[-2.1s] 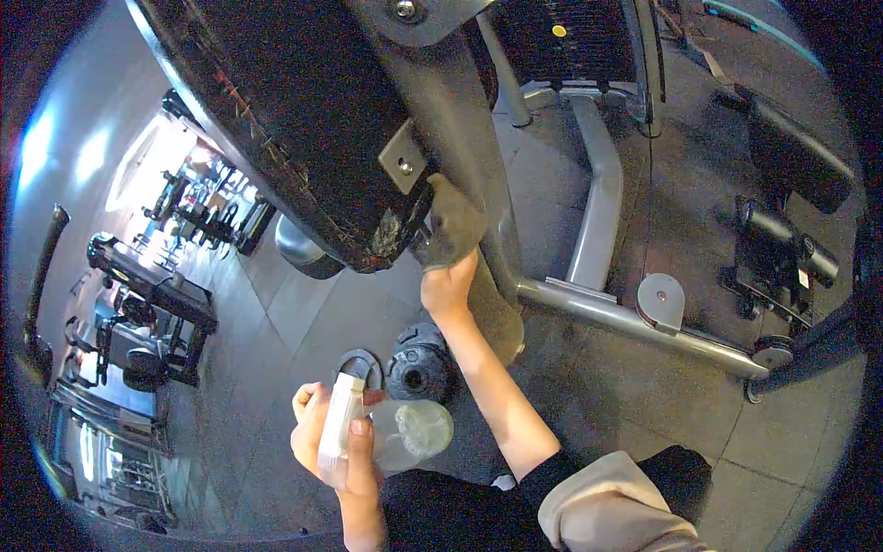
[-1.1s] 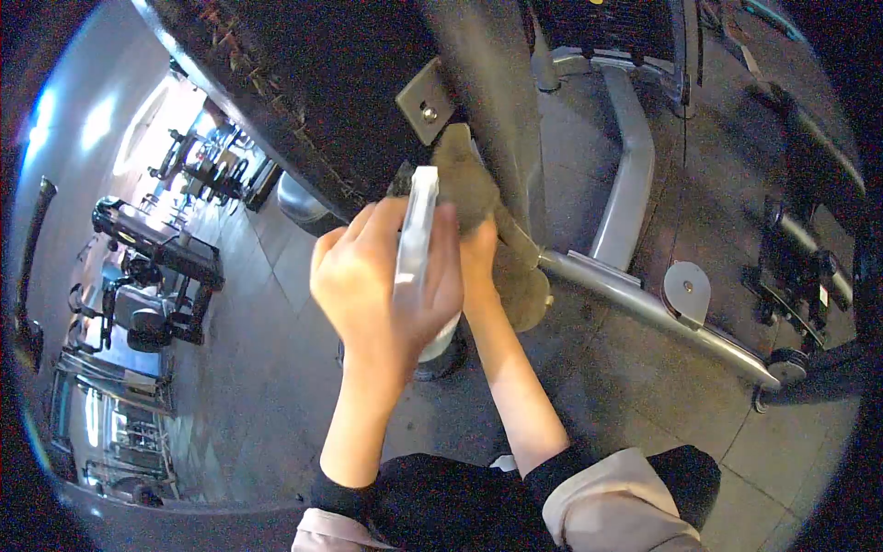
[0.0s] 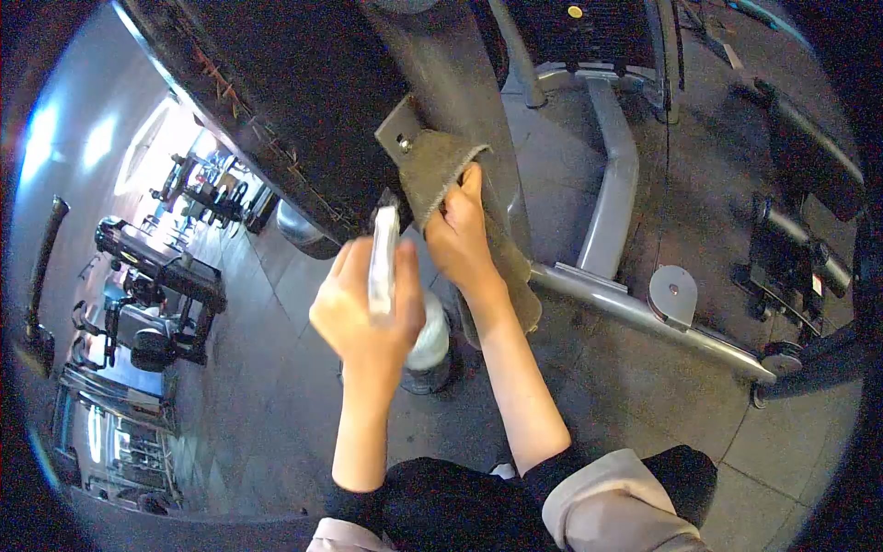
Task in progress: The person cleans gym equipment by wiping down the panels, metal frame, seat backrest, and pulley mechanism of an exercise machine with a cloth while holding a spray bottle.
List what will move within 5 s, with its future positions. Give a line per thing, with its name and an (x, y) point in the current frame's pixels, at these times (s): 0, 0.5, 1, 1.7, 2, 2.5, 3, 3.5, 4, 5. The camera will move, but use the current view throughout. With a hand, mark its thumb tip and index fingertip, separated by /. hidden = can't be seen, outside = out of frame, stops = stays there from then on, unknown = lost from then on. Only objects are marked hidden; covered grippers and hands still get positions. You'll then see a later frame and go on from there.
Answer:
clear spray bottle with white trigger: (411, 320) (415, 421) (417, 427) (405, 442) (396, 452) (401, 429) (404, 424) (414, 430) (421, 409) (401, 416)
olive-gray cleaning cloth: (486, 228) (472, 245) (494, 239) (465, 199) (490, 227) (474, 246) (484, 246) (466, 237) (477, 238) (466, 228)
left hand: (402, 241)/(386, 255) (405, 388)/(399, 383) (412, 400)/(406, 389) (395, 413)/(391, 404) (381, 423)/(378, 411) (386, 394)/(382, 389) (396, 396)/(394, 390) (412, 415)/(406, 403) (416, 391)/(409, 381) (394, 391)/(388, 383)
right hand: (416, 197)/(416, 170) (397, 214)/(396, 180) (414, 194)/(416, 176) (409, 179)/(415, 156) (407, 166)/(410, 142) (395, 202)/(400, 173) (404, 202)/(403, 169) (394, 220)/(400, 190) (412, 214)/(409, 180) (383, 196)/(385, 177)

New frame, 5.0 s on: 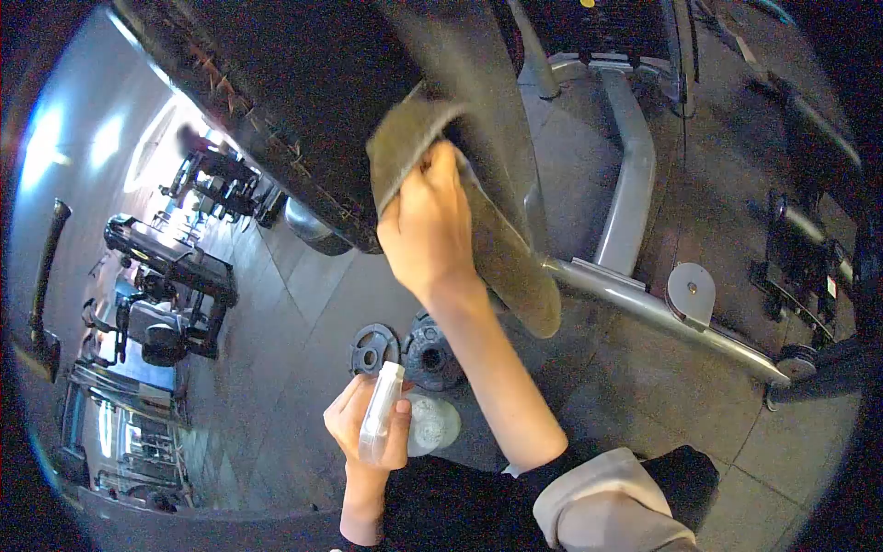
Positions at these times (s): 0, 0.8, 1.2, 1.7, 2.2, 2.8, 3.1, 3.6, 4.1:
clear spray bottle with white trigger: (413, 421) (419, 418) (422, 422) (417, 437) (408, 444) (416, 436) (404, 449) (403, 437) (403, 426)
olive-gray cleaning cloth: (483, 224) (500, 229) (495, 233) (498, 232) (506, 219) (507, 233) (507, 206) (515, 178) (561, 233)
left hand: (406, 396)/(399, 387) (413, 405)/(406, 394) (417, 406)/(409, 391) (408, 419)/(401, 407) (396, 436)/(387, 417) (405, 420)/(398, 401) (393, 437)/(383, 413) (388, 426)/(383, 408) (385, 414)/(384, 397)
right hand: (394, 190)/(396, 169) (410, 185)/(411, 170) (415, 220)/(412, 196) (423, 186)/(425, 164) (412, 152)/(414, 131) (457, 205)/(457, 178) (419, 174)/(420, 128) (521, 155)/(534, 116) (515, 191)/(538, 161)

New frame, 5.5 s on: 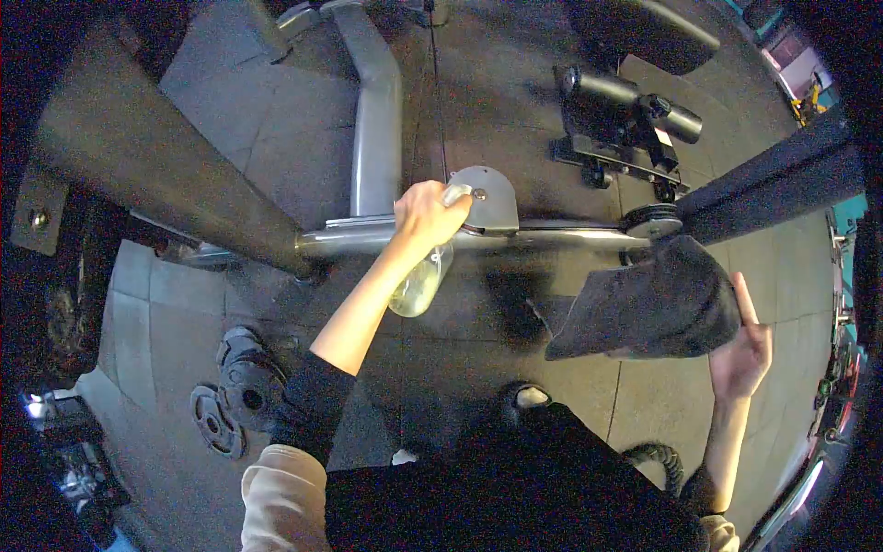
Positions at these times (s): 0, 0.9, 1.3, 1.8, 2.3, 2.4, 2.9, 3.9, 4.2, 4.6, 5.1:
clear spray bottle with white trigger: (424, 269) (383, 295) stops
olive-gray cleaning cloth: (646, 304) (532, 248) (530, 248) (531, 249) (531, 248) (531, 248) stops
left hand: (468, 200)/(450, 203) (386, 286)/(380, 276) (383, 288)/(381, 279) (385, 288)/(381, 279) (385, 289)/(382, 280) (385, 289)/(382, 280) (386, 287)/(384, 279) (385, 292)/(379, 281) stops
right hand: (750, 329)/(725, 272) (483, 173)/(491, 150) (488, 167)/(495, 157) (479, 166)/(494, 158) (487, 166)/(500, 165) (483, 167)/(500, 163) (470, 181)/(488, 150) (487, 188)/(514, 146) (496, 208)/(520, 160) (494, 191)/(516, 144) (493, 192)/(524, 159)

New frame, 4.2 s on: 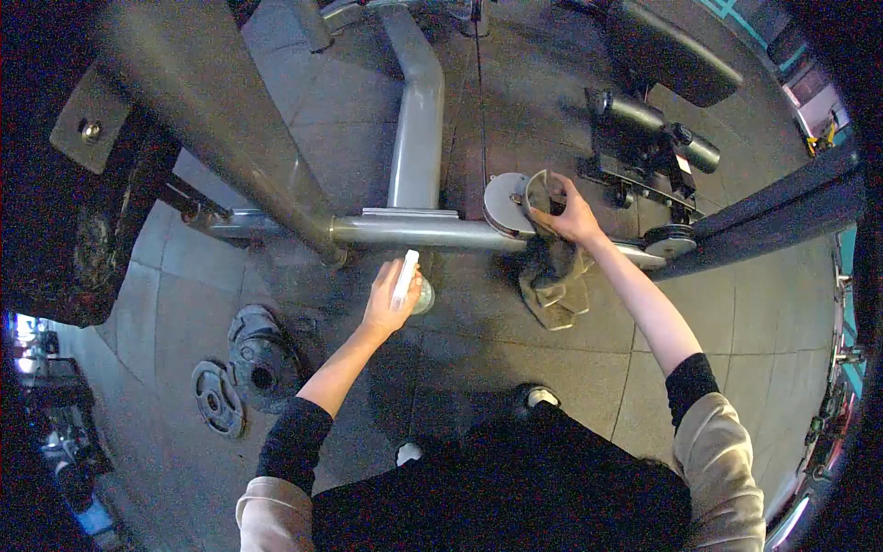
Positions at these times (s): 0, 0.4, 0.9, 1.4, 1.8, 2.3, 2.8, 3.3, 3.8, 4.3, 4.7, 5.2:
olive-gray cleaning cloth: (553, 259) (551, 254) (551, 257) (549, 274) (548, 261) (546, 260) (544, 273) (547, 249) (536, 275) (541, 273) stops
right hand: (530, 214)/(555, 173) (529, 198)/(553, 157) (528, 199)/(557, 172) (534, 246)/(556, 213) (529, 205)/(549, 191) (532, 199)/(545, 188) (499, 227)/(506, 202) (489, 206)/(489, 176) (542, 241)/(530, 210) (532, 219)/(535, 187) (529, 197)/(528, 170) (547, 220)/(550, 222)

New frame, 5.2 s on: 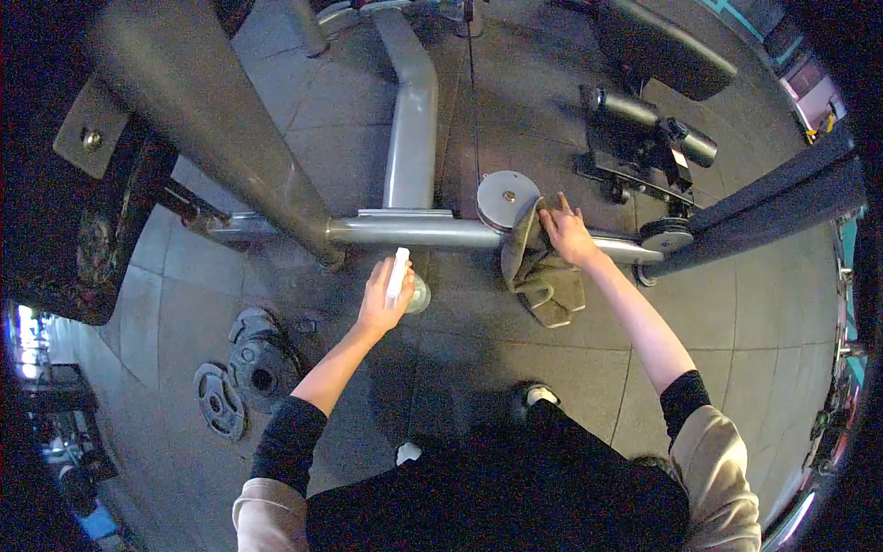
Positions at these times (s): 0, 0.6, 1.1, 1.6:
olive-gray cleaning cloth: (541, 265) (534, 274) (518, 297) (525, 301)
left hand: (410, 278)/(405, 266) (417, 284)/(400, 256) (462, 332)/(392, 319) (449, 330)/(454, 324)
right hand: (541, 216)/(545, 219) (551, 255)/(552, 234) (520, 297)/(501, 261) (575, 285)/(564, 235)

